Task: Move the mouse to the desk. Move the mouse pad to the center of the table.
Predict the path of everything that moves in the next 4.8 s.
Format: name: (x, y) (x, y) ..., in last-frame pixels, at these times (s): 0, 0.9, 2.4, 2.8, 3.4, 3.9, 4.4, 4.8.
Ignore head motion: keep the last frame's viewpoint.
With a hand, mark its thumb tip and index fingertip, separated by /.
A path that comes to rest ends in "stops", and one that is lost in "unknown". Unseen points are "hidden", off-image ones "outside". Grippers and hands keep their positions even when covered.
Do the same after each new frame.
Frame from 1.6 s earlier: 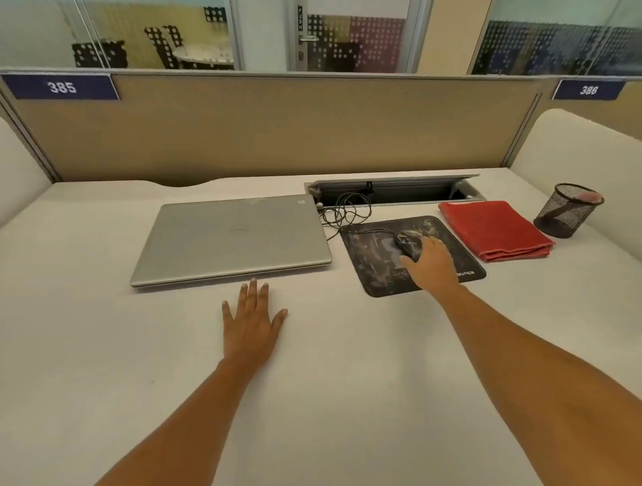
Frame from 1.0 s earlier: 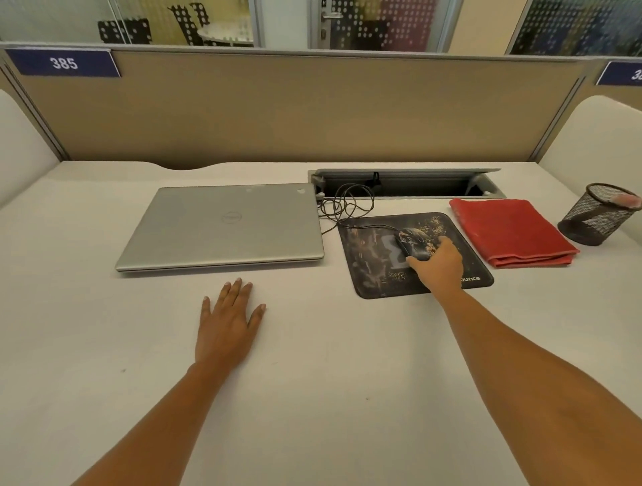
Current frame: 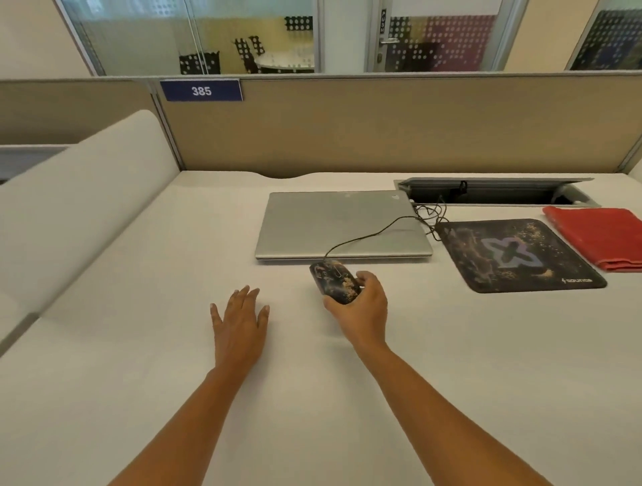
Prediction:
black wired computer mouse: (336, 282) (279, 303) stops
black mouse pad with logo: (516, 253) (516, 253) (514, 254) (522, 271) (517, 299) (486, 320) (405, 337) (398, 340)
left hand: (262, 303)/(254, 285) (227, 312)/(219, 293) (485, 295)/(474, 277) (492, 300)/(471, 293) (485, 300)/(461, 284) (441, 301)/(422, 300) (346, 332)/(336, 336) (344, 352)/(328, 345)
right hand: (323, 295)/(357, 270) (250, 316)/(297, 285) (543, 288)/(541, 281) (546, 296)/(550, 307) (571, 315)/(597, 302) (550, 322)/(572, 320) (469, 333)/(489, 324) (465, 344)/(480, 330)

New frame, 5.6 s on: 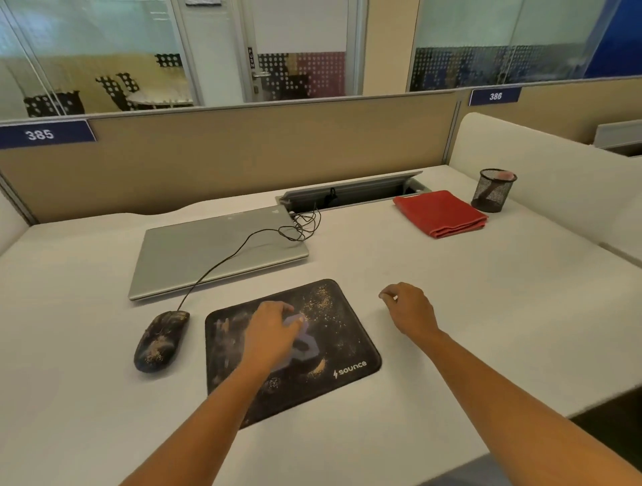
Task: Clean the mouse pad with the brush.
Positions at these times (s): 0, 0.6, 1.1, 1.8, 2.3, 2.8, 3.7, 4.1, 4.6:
wooden-handled brush with pink bristles: (494, 186) (494, 186) (497, 182) (488, 162) (396, 237) (302, 281) (253, 298) (288, 272) (318, 263)
left hand: (303, 314)/(295, 308) (433, 234)/(421, 225) (442, 225)/(432, 218) (448, 202)/(450, 208) (410, 227)/(422, 211) (285, 253)/(280, 249) (220, 340)/(211, 320) (233, 334)/(217, 314) (239, 330)/(222, 309)
right hand: (385, 290)/(383, 292) (475, 205)/(483, 207) (506, 176)/(502, 169) (500, 163)/(494, 157) (405, 221)/(398, 210) (318, 275)/(318, 278) (249, 277)/(250, 288) (278, 253)/(285, 267) (308, 258)/(319, 260)

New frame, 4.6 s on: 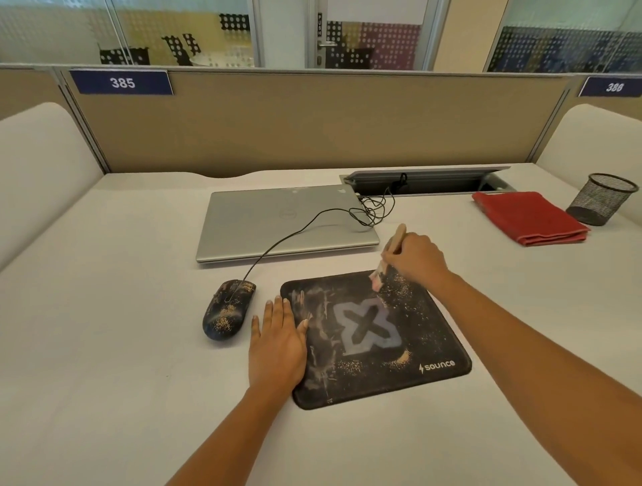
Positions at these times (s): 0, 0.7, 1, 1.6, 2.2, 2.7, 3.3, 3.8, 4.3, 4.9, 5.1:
wooden-handled brush with pink bristles: (388, 257) (412, 251) (416, 257) (432, 248) (432, 257) (432, 259) (357, 286) (360, 288) (402, 268) (404, 272) (439, 268)
left hand: (302, 316)/(285, 291) (300, 317)/(285, 291) (300, 316)/(285, 291) (300, 316)/(285, 291) (300, 316)/(285, 291) (296, 316)/(284, 292) stops
right hand: (382, 250)/(392, 254) (409, 246)/(413, 246) (410, 254)/(419, 252) (431, 238)/(437, 240) (430, 251)/(435, 251) (432, 249)/(435, 254) (351, 284)/(350, 284) (354, 288)/(350, 286) (395, 270)/(393, 264) (397, 275)/(396, 268) (435, 268)/(439, 266)

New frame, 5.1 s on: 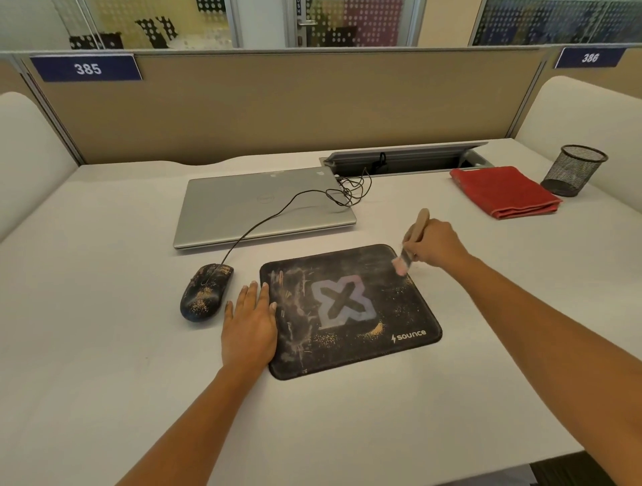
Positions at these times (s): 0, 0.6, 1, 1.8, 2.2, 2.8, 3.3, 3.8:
wooden-handled brush with pink bristles: (411, 243) (404, 245) (413, 255) (347, 272) (325, 271) (381, 264) (401, 267) (431, 268)
right hand: (407, 243)/(411, 242) (397, 243)/(402, 248) (406, 254)/(414, 257) (343, 268)/(346, 266) (321, 265)/(320, 262) (376, 261)/(376, 257) (398, 262)/(400, 261) (428, 261)/(433, 261)

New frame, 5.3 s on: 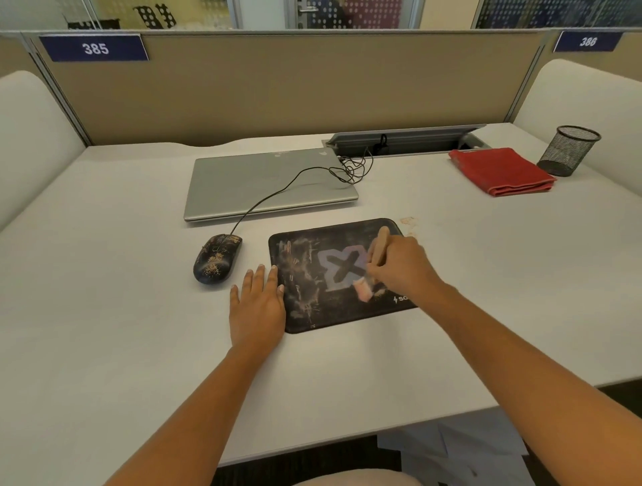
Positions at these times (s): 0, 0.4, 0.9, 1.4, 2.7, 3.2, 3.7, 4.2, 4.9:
wooden-handled brush with pink bristles: (374, 263) (319, 282) (330, 280) (399, 256) (411, 239) (427, 242) (450, 249) (454, 249) (416, 236)
right hand: (364, 260)/(371, 260) (308, 282)/(307, 278) (318, 282)/(318, 276) (391, 257)/(392, 254) (401, 239)/(401, 240) (420, 245)/(420, 247) (439, 253)/(441, 252) (444, 251)/(450, 250) (404, 238)/(404, 235)

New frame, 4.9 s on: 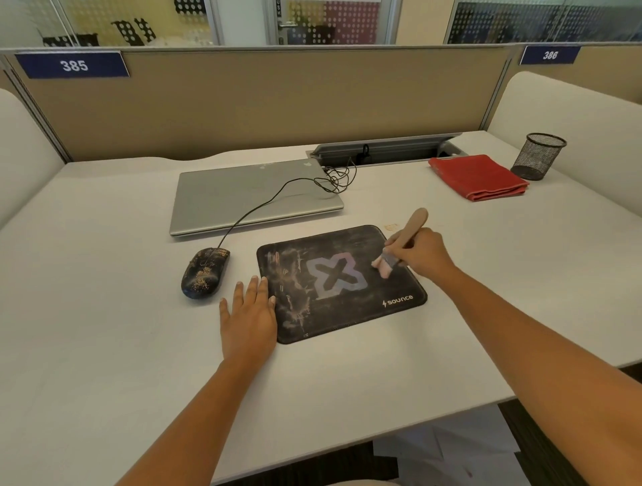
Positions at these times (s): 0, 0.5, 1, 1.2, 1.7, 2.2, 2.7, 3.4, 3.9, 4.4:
wooden-handled brush with pink bristles: (400, 243) (376, 250) (349, 229) (373, 226) (362, 225) (389, 198) (395, 224) (395, 225) (392, 213) (388, 196)
left hand: (268, 295)/(261, 272) (270, 295)/(261, 272) (269, 294)/(261, 272) (268, 294)/(261, 271) (269, 293)/(260, 271) (337, 275)/(324, 255) (371, 277)/(354, 252) stops
right hand: (389, 245)/(389, 242) (363, 253)/(360, 250) (342, 223)/(343, 227) (365, 222)/(371, 228) (355, 224)/(355, 224) (385, 186)/(382, 197) (387, 223)/(393, 234) (390, 224)/(393, 233) (388, 208)/(390, 215) (381, 189)/(388, 197)

